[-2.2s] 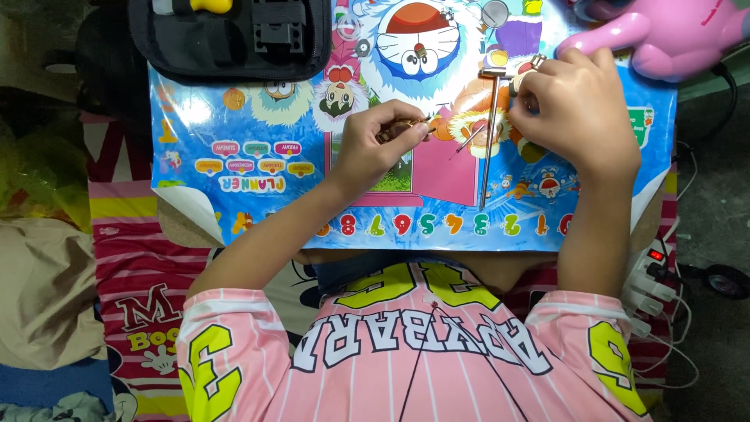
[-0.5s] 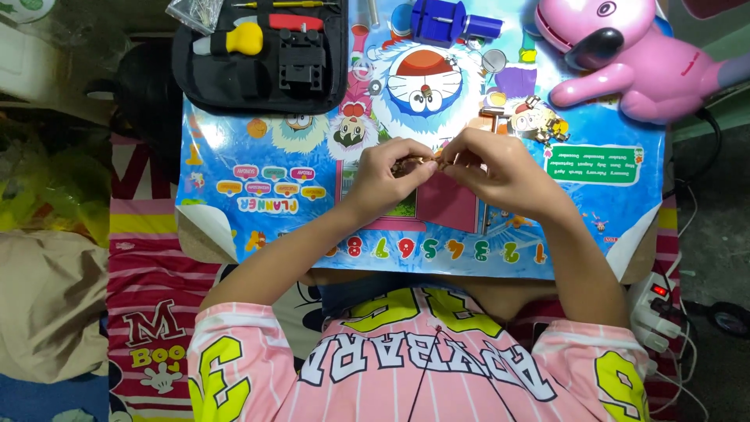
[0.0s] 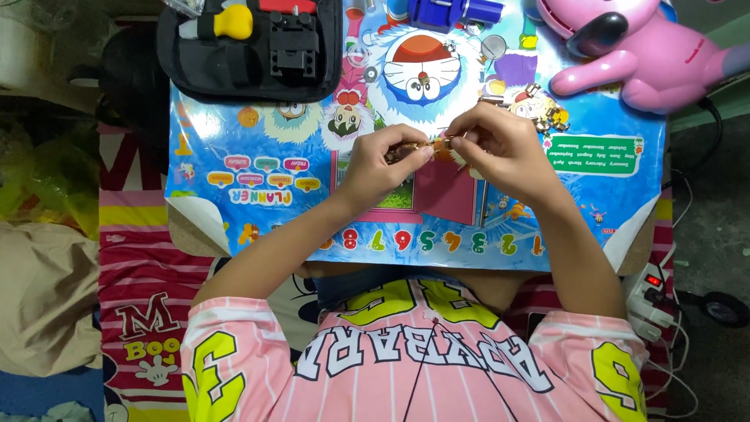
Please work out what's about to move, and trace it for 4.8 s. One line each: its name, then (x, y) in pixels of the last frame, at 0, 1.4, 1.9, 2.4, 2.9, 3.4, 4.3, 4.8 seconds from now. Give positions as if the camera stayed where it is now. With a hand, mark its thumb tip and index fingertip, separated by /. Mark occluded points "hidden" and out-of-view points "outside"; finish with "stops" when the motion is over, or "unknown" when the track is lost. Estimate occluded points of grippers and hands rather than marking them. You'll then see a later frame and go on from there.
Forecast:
right hand: (455, 142)/(447, 133) (442, 144)/(435, 146) (441, 148)/(437, 146) (440, 150)/(434, 146) (439, 147)/(433, 144) (441, 146)/(434, 142) (459, 127)/(464, 119) (448, 124)/(447, 123)

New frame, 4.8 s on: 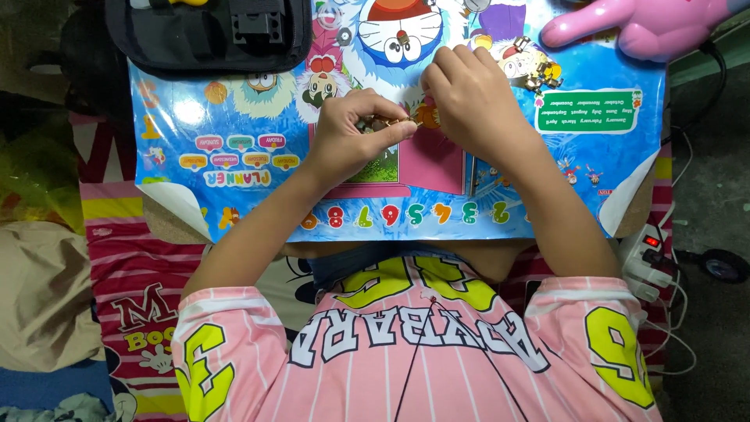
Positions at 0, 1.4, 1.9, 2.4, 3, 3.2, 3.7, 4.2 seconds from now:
gold wristwatch: (375, 123) (334, 81) (349, 89) (352, 85) (383, 124) (388, 135) stops
left hand: (411, 129)/(409, 123) (342, 52)/(347, 47) (370, 73)/(372, 69) (381, 88)/(383, 80) (408, 124)/(406, 121) (412, 129)/(410, 129) (414, 137)/(412, 137) (414, 136)/(412, 137)
right hand: (434, 87)/(433, 85) (424, 85)/(428, 82) (513, 47)/(510, 44) (543, 62)/(538, 40) (434, 82)/(417, 84) (425, 105)/(416, 94) (421, 116)/(416, 121) (423, 119)/(416, 123)

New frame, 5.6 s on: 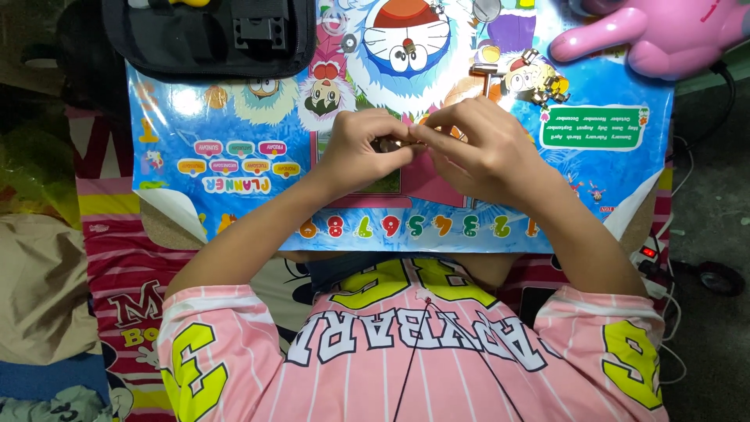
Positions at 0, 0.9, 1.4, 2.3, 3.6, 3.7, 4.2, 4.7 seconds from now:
left hand: (415, 144)/(414, 146) (419, 143)/(410, 145) (404, 145)/(414, 145) (412, 140)/(414, 146) (406, 145)/(415, 146) (407, 148)/(415, 141) (409, 148)/(412, 142) (416, 141)/(419, 131)
right hand: (432, 136)/(414, 130) (424, 145)/(407, 127) (426, 148)/(413, 130) (424, 147)/(411, 129) (426, 146)/(416, 135) (424, 153)/(421, 140) (430, 156)/(424, 141) (434, 143)/(432, 128)

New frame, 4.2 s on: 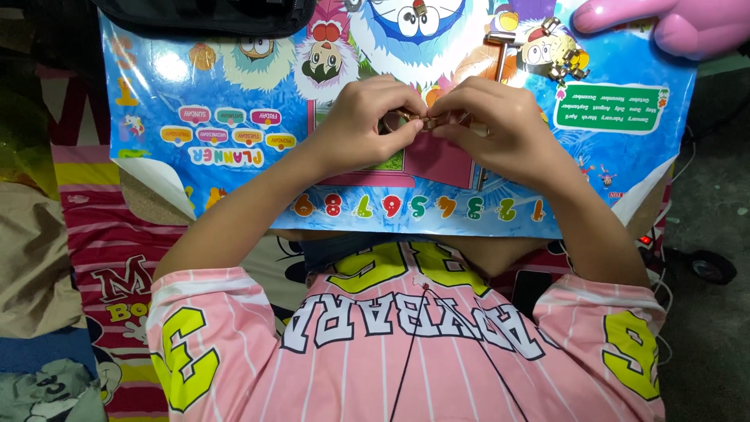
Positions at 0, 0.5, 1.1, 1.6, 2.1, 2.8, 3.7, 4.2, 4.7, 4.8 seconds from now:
gold wristwatch: (396, 120) (400, 112) (403, 113) (407, 126) (409, 128) (414, 125) (406, 110) stops
left hand: (416, 124)/(419, 117) (424, 116)/(428, 105) (423, 114)/(425, 109) (427, 118)/(430, 114) (429, 119)/(435, 113) (429, 118)/(432, 115) (399, 79)/(400, 99) (365, 84)/(398, 47) (359, 67)/(374, 9) (359, 76)/(380, 19)
right hand: (438, 133)/(433, 116) (443, 119)/(441, 103) (446, 122)/(442, 106) (441, 108)/(443, 111) (471, 91)/(469, 98) (509, 68)/(516, 66) (551, 33)/(552, 30) stops

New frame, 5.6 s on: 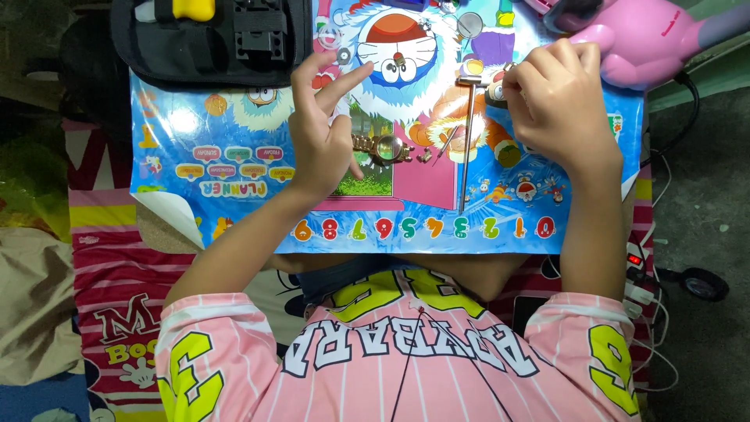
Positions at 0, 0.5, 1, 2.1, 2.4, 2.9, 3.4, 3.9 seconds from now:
left hand: (346, 124)/(337, 59) (352, 136)/(365, 122) (324, 140)/(330, 148) (354, 132)/(381, 113) (387, 150)/(414, 113) (410, 153)/(427, 135) (384, 110)/(389, 106) (326, 77)/(336, 65)
right hand: (509, 83)/(510, 84) (507, 84)/(509, 83) (508, 85)/(512, 86) (472, 94)/(476, 95) (471, 96)/(474, 96) (474, 89)/(475, 89) (467, 93)/(474, 93) (467, 80)/(468, 79)

